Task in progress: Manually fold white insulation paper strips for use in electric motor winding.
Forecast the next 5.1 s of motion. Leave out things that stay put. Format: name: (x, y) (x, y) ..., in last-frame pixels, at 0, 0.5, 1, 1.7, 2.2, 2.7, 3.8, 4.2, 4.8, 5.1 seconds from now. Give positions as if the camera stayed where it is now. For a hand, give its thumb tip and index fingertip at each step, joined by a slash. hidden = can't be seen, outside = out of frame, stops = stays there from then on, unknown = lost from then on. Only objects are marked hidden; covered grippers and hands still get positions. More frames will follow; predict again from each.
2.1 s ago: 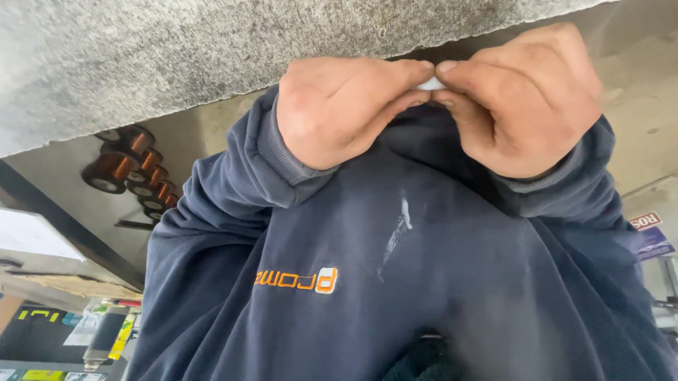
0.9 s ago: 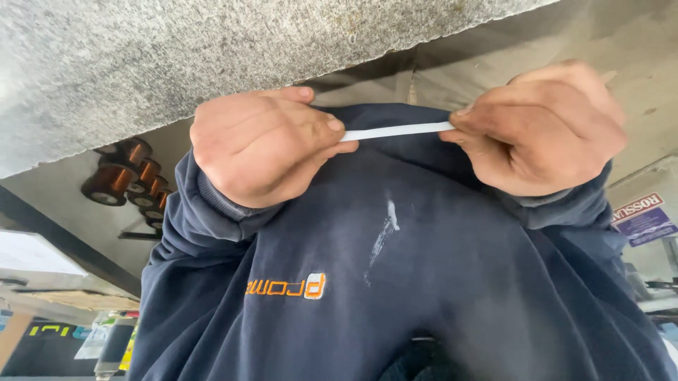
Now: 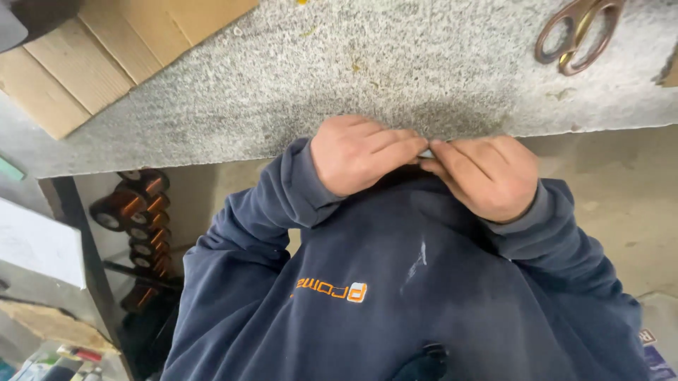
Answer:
white insulation paper strip: (427, 153) (420, 86) hidden hidden hidden hidden hidden hidden hidden hidden
white insulation paper strip: hidden outside outside (494, 138) (483, 132) (489, 139) (426, 197) (414, 201) (404, 178) (401, 178)
left hand: (403, 161)/(421, 142) (359, 91)/(370, 74) outside (445, 122)/(451, 108) (451, 129)/(460, 109) (467, 139)/(479, 121) (401, 209)/(396, 190) (379, 216)/(366, 197) (386, 197)/(375, 187) (391, 190)/(382, 180)
right hand: (428, 158)/(438, 144) (450, 112)/(465, 82) (478, 139)/(488, 120) (485, 142)/(508, 120) (483, 143)/(507, 124) (491, 139)/(508, 128) (435, 204)/(436, 194) (438, 208)/(437, 197) (410, 181)/(415, 165) (409, 178)/(409, 167)

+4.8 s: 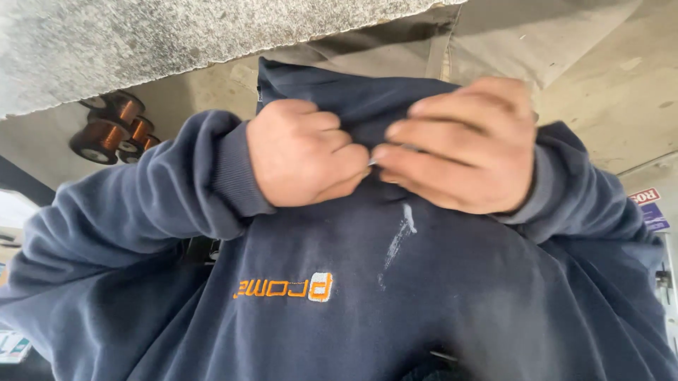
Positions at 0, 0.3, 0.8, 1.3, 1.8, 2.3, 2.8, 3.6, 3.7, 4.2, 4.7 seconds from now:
white insulation paper strip: (372, 162) (368, 163) (387, 153) (484, 124) (462, 123) (463, 114) (463, 103) (464, 130) (464, 145) (467, 145) (465, 151)
left hand: (357, 177)/(339, 167) (360, 171)/(344, 163) (337, 194)/(314, 185) (462, 162)/(433, 143) (446, 137)/(454, 109) (439, 132)/(458, 98) (453, 112)/(464, 83) (455, 125)/(463, 113) (438, 140)/(459, 133) (433, 144)/(425, 130) (406, 150)/(403, 135)
right hand: (382, 163)/(383, 145) (381, 153)/(378, 142) (623, 109)/(614, 89) (495, 132)/(497, 102) (476, 127)/(494, 100) (477, 122)/(498, 97) (467, 109)/(490, 90) (457, 130)/(484, 113) (468, 151)/(489, 128) (498, 148)/(518, 135) (503, 174)/(544, 147)

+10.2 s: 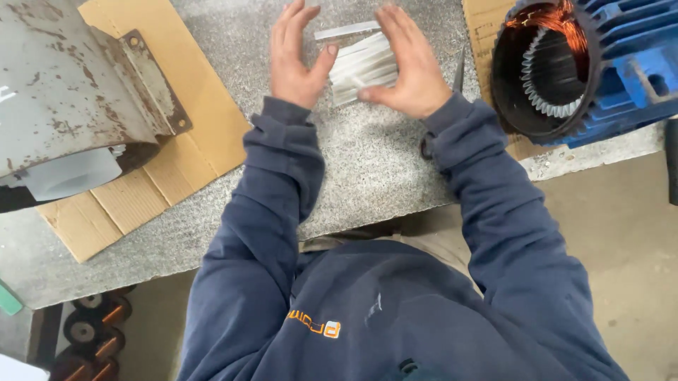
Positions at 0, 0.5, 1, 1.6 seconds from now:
left hand: (324, 43)/(307, 8) (354, 109)/(351, 47) (340, 50)/(333, 12) (352, 76)/(337, 28)
right hand: (360, 93)/(382, 11) (366, 78)/(365, 20) (375, 40)/outside (351, 86)/(365, 16)

